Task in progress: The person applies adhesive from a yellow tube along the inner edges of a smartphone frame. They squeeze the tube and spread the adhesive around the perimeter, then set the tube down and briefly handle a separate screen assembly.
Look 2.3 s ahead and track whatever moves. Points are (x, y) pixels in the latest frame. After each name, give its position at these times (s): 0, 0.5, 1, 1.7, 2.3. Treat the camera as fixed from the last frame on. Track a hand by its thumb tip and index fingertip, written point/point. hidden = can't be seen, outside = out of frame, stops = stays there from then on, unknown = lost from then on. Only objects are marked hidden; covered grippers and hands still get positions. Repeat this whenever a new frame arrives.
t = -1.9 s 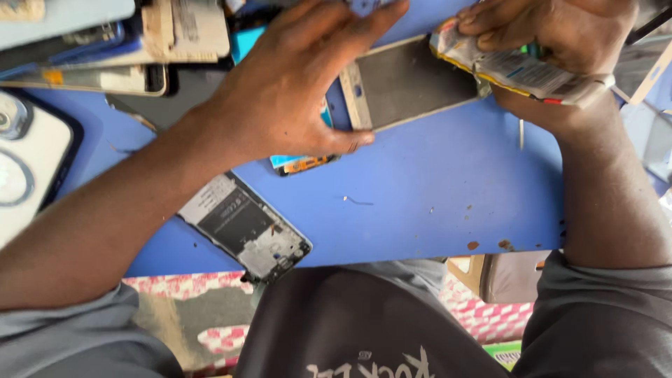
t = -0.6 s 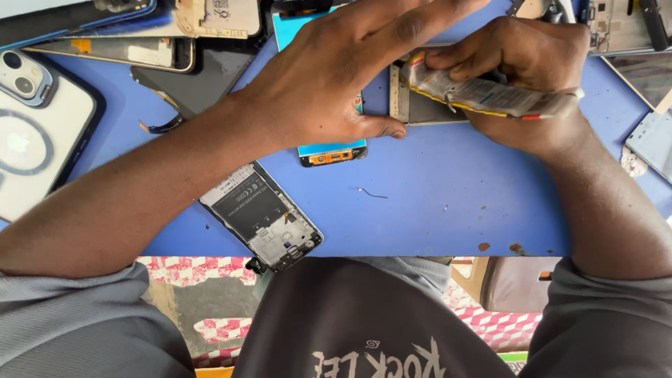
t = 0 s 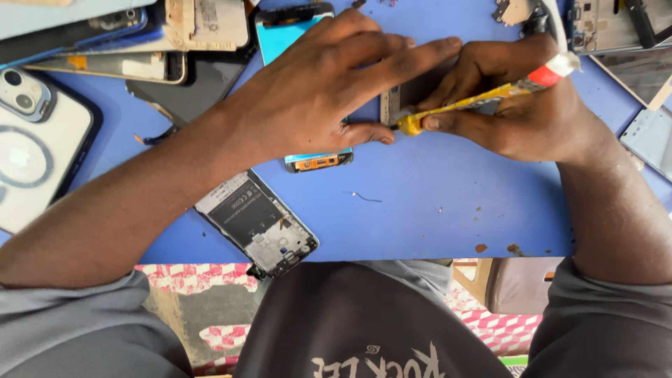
yellow T-7000 adhesive tube: (491, 94) (492, 103) (489, 111) (535, 88) (572, 66)
gold smartphone frame: (436, 92) (457, 125) (449, 130) (435, 106) (421, 84)
left hand: (386, 152)/(452, 42) (383, 135)/(442, 63) (390, 164)/(451, 60) (369, 147)/(423, 62) (361, 132)/(400, 36)
right hand: (436, 121)/(451, 109) (448, 134)/(445, 124) (443, 116)/(462, 109) (484, 127)/(487, 116) (512, 106)/(521, 86)

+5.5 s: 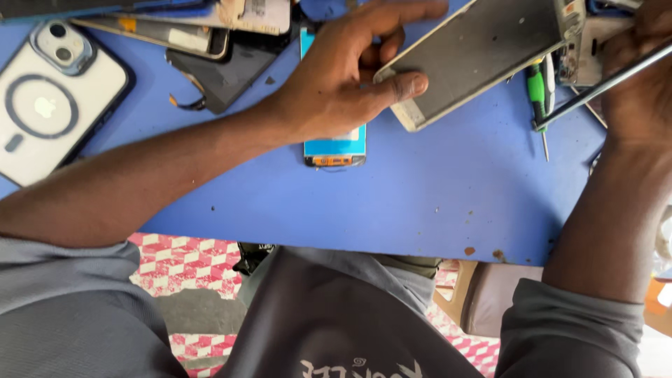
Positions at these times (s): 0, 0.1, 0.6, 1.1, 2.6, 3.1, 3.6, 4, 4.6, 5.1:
gold smartphone frame: (478, 53) (483, 56) (439, 47) (437, 28) (433, 34) (436, 34) (440, 34) (443, 34) (495, 52) (495, 59)
gold screen assembly with blue backing: (334, 105) (334, 105) (334, 105) (334, 105) (334, 105) (376, 126) (527, 99) (571, 61) (577, 141) (558, 138)
gray-blue phone chassis: hidden (597, 66) (569, 37) (502, 93) (462, 115) stops
left hand: (423, 85)/(439, 33) (423, 94)/(435, 52) (417, 95)/(417, 37) (404, 39)/(389, 44) (405, 28)/(407, 40) unknown

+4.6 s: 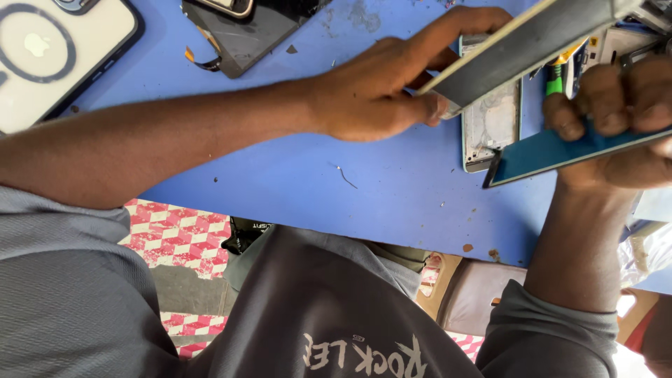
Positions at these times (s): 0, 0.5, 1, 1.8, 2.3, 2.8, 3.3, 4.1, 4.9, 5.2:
gold smartphone frame: (520, 50) (516, 59) (527, 53) (517, 42) (517, 39) (514, 38) (515, 34) (512, 56) (502, 78) (503, 61)
gold screen assembly with blue backing: (588, 149) (572, 143) (536, 183) (538, 153) (529, 156) (525, 156) (521, 153) (520, 141) (515, 87) (514, 70)
left hand: (441, 104)/(493, 17) (412, 107)/(473, 15) (429, 105)/(484, 38) (404, 100)/(484, 33) (401, 101)/(482, 33) (402, 104)/(481, 30) (402, 105)/(483, 25) (397, 110)/(481, 44) (423, 120)/(460, 93) (425, 112)/(459, 71)
right hand: (669, 132)/(665, 113) (670, 126)/(670, 111) (649, 204)/(624, 198) (646, 179)/(622, 169) (623, 183)/(610, 177) (635, 190)/(602, 174) (625, 183)/(602, 170) (613, 183)/(596, 154) (545, 83)/(604, 45) (540, 70)/(593, 24)

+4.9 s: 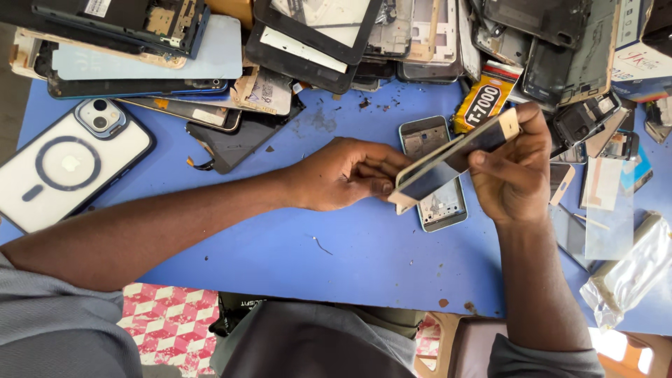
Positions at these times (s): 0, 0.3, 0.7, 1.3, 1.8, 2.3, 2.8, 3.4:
gold smartphone frame: (446, 153) (444, 141) (444, 153) (437, 151) (434, 149) (440, 136) (441, 145) (413, 132)
gold screen assembly with blue backing: (455, 161) (452, 148) (453, 152) (446, 150) (433, 147) (440, 134) (441, 143) hidden
left hand: (390, 191)/(417, 167) (390, 184)/(412, 151) (387, 166)/(405, 143) (388, 156)/(400, 130) (390, 156)/(401, 128) (383, 150)/(395, 115) (380, 137)/(390, 118) (362, 130)/(390, 117)
right hand: (480, 155)/(514, 125) (475, 146)/(504, 111) (480, 147)/(489, 122) (479, 152)/(484, 119) (459, 154)/(477, 125) (467, 146)/(481, 108) (470, 162)/(479, 139) (462, 164)/(457, 156)

